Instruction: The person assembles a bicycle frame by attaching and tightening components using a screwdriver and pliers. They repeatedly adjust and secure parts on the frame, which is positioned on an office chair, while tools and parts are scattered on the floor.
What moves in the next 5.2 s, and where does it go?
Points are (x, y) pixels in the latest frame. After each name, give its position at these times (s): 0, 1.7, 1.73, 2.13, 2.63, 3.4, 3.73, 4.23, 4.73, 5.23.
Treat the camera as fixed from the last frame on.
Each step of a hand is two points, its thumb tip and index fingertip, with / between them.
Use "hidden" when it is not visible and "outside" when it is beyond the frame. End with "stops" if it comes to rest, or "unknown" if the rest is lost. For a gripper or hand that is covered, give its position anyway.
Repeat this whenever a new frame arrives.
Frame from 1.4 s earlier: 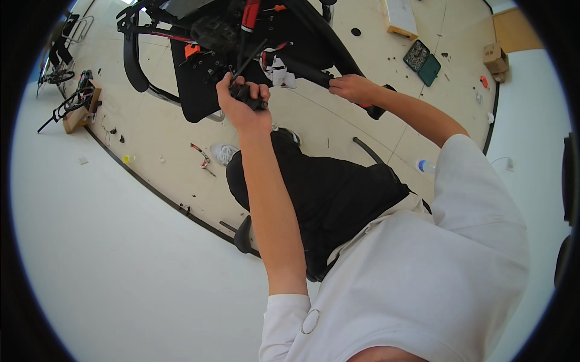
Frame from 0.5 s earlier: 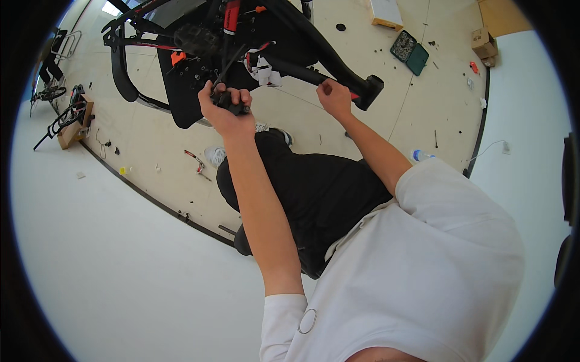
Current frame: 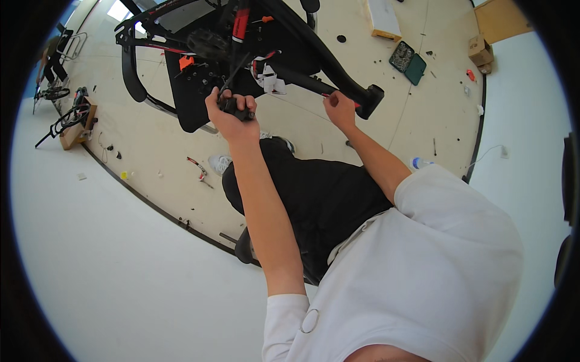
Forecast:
black bicycle pedal: (235, 108) (239, 107) (238, 106) (239, 104) (236, 109) (241, 103) (243, 101) (249, 101) (253, 99) (257, 95)
black L-shaped hex key: (236, 71) (242, 71) (241, 71) (243, 68) (238, 74) (243, 68) (245, 66) (243, 77) (246, 76) (249, 76)
left hand: (214, 90)/(230, 97) (219, 86)/(233, 94) (219, 87)/(233, 94) (219, 85)/(235, 94) (216, 91)/(232, 97) (221, 84)/(236, 93) (222, 83)/(237, 91) (230, 81)/(243, 91) (233, 80)/(246, 90) (238, 77)/(249, 87)
right hand: (326, 99)/(331, 101) (323, 95)/(329, 100) (322, 96)/(328, 100) (321, 96)/(328, 101) (322, 94)/(328, 99) (323, 96)/(324, 95) (322, 96)/(325, 95) (326, 97)/(331, 94) (326, 94)/(327, 92) (300, 104)/(302, 103)

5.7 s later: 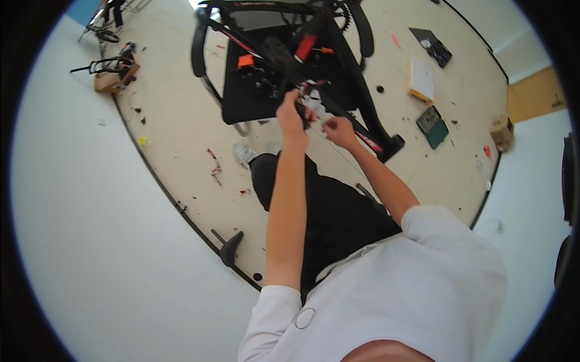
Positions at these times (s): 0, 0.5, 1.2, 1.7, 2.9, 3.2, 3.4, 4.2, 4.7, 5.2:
black bicycle pedal: (302, 114) (296, 115) (296, 115) (292, 114) (298, 114) (298, 115) (308, 114) (289, 106) (318, 115) (298, 121)
black L-shaped hex key: (306, 92) (307, 91) (307, 90) (299, 88) hidden hidden (322, 94) (312, 90) (323, 94) (301, 114)
left hand: (295, 89)/(299, 101) (287, 91)/(293, 105) (287, 90)/(293, 103) (281, 91)/(288, 103) (290, 94)/(295, 107) (292, 94)/(295, 107) (305, 91)/(306, 106) (304, 96)/(305, 107) (327, 105)/(321, 110) (308, 108)/(310, 116)
right hand: (324, 128)/(325, 128) (329, 90)/(326, 90) (333, 83)/(326, 83) (328, 96)/(324, 102) (320, 97)/(318, 99) (322, 96)/(320, 93) (329, 92)/(331, 79) (322, 76)/(313, 81) (317, 63)/(328, 77) (285, 108)/(297, 118)

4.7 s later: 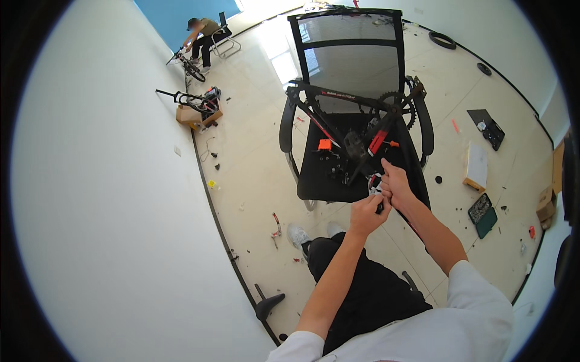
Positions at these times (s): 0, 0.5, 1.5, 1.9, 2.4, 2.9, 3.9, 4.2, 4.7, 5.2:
black bicycle pedal: (378, 208) (360, 210) (376, 212) (367, 213) (361, 211) (364, 209) (373, 198) (374, 200) (366, 200) (368, 194)
black L-shaped hex key: (384, 190) (365, 205) (398, 211) (374, 190) (370, 200) (379, 201) hidden hidden hidden hidden
left hand: (387, 200)/(381, 205) (370, 200)/(371, 207) (386, 212)/(377, 215) (368, 194)/(367, 207) (357, 188)/(361, 205) (371, 195)/(370, 206) (381, 195)/(381, 205) (381, 196)/(381, 205) (373, 193)/(371, 207) (378, 187)/(376, 201)
right hand: (383, 161)/(391, 175) (352, 201)/(361, 210) (402, 177)/(410, 185) (374, 189)/(381, 186) (365, 203)/(376, 200) (384, 209)/(390, 199) (406, 221)/(408, 214) (391, 196)/(385, 194) (364, 173)/(357, 167) (347, 152)/(347, 146)

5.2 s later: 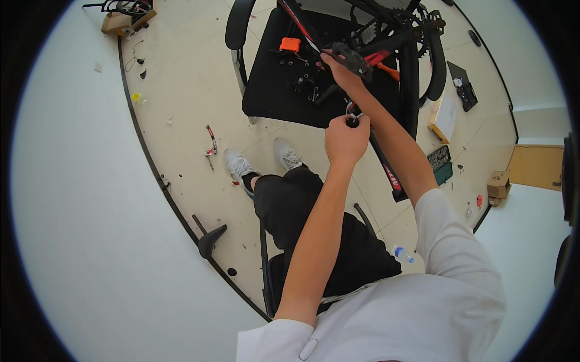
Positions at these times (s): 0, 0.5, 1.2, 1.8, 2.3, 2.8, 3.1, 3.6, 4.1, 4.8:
black bicycle pedal: (352, 123) (351, 123) (354, 125) (334, 136) (339, 131) (347, 131) (348, 132) (349, 131) (348, 131) (355, 130)
left hand: (368, 118)/(361, 134) (365, 116)/(361, 132) (363, 120)/(356, 132) (344, 131)/(340, 145) (357, 123)/(351, 137) (359, 127)/(352, 144) (360, 127)/(354, 144) (360, 126)/(354, 144) (361, 127)/(354, 145) (368, 126)/(358, 142)
right hand: (323, 57)/(323, 50) (320, 54)/(318, 49) (321, 59)/(321, 63) (313, 59)/(309, 55) (318, 63)/(320, 51) (315, 54)/(315, 54) (318, 52)/(318, 52) (317, 52)/(318, 54) (314, 56)/(318, 53) (323, 52)/(322, 49)

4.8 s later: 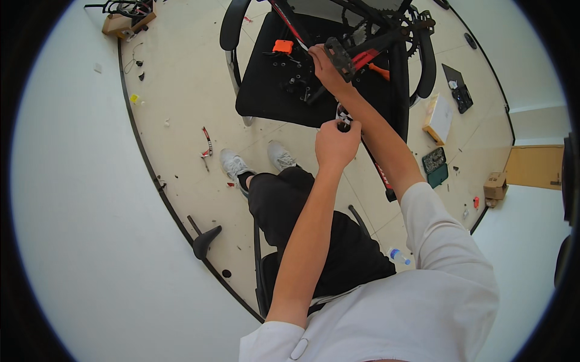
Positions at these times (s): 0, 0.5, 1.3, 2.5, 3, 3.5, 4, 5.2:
black bicycle pedal: (343, 128) (347, 125) (347, 131) (321, 128) (340, 141) (355, 152) (360, 152) (346, 148)
long red decal strip: (291, 27) (289, 27) (289, 27) (246, 38) (224, 74) (335, 98) stops
left hand: (357, 123)/(347, 140) (359, 121)/(353, 135) (359, 130)/(351, 143) (338, 117)/(338, 134) (341, 137)/(333, 137) (365, 156)/(351, 158) (370, 156)/(355, 156) (357, 152)/(344, 154)
right hand: (313, 54)/(312, 51) (313, 52)/(309, 48) (301, 53)/(307, 66) (254, 32)/(248, 43) (234, 86)/(243, 96) (350, 110)/(358, 121) (350, 112)/(363, 132) (344, 57)/(342, 57)

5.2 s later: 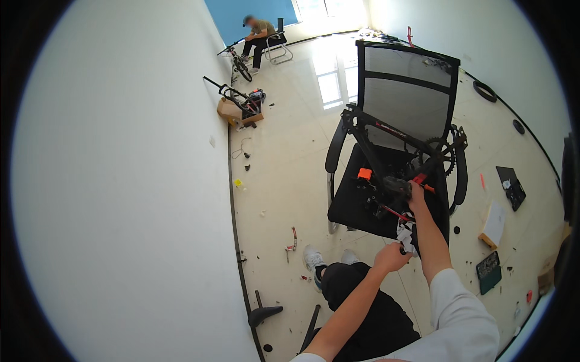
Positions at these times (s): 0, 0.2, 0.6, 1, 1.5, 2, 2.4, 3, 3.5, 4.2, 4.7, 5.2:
black bicycle pedal: (401, 251) (402, 249) (401, 239) (403, 245) (395, 238) (399, 240) (401, 242) (405, 246) (397, 244) (393, 241) (389, 240) (393, 239)
crumpled white and red sticker wad: (405, 235) (405, 235) (405, 235) (405, 235) (405, 235) (405, 235) (405, 235) (405, 235) (404, 227) (417, 214) (404, 210) (411, 207)
left hand: (409, 253)/(400, 256) (408, 252)/(397, 255) (411, 238)/(406, 247) (405, 229)/(401, 237) (404, 235)/(398, 239) (414, 248)/(408, 247) (410, 236)/(402, 245) (414, 242)/(405, 247) (408, 240)/(401, 247) (402, 238)/(396, 249) stops
right hand: (409, 180)/(408, 180) (409, 179)/(409, 181) (420, 238)/(415, 240) (411, 239)/(416, 240) (415, 228)/(401, 230) (422, 214)/(423, 228) (434, 211)/(431, 227) (427, 226)/(422, 228) (397, 236)/(405, 216) (425, 205)/(418, 208) (394, 211)/(415, 192) (407, 205)/(416, 194)

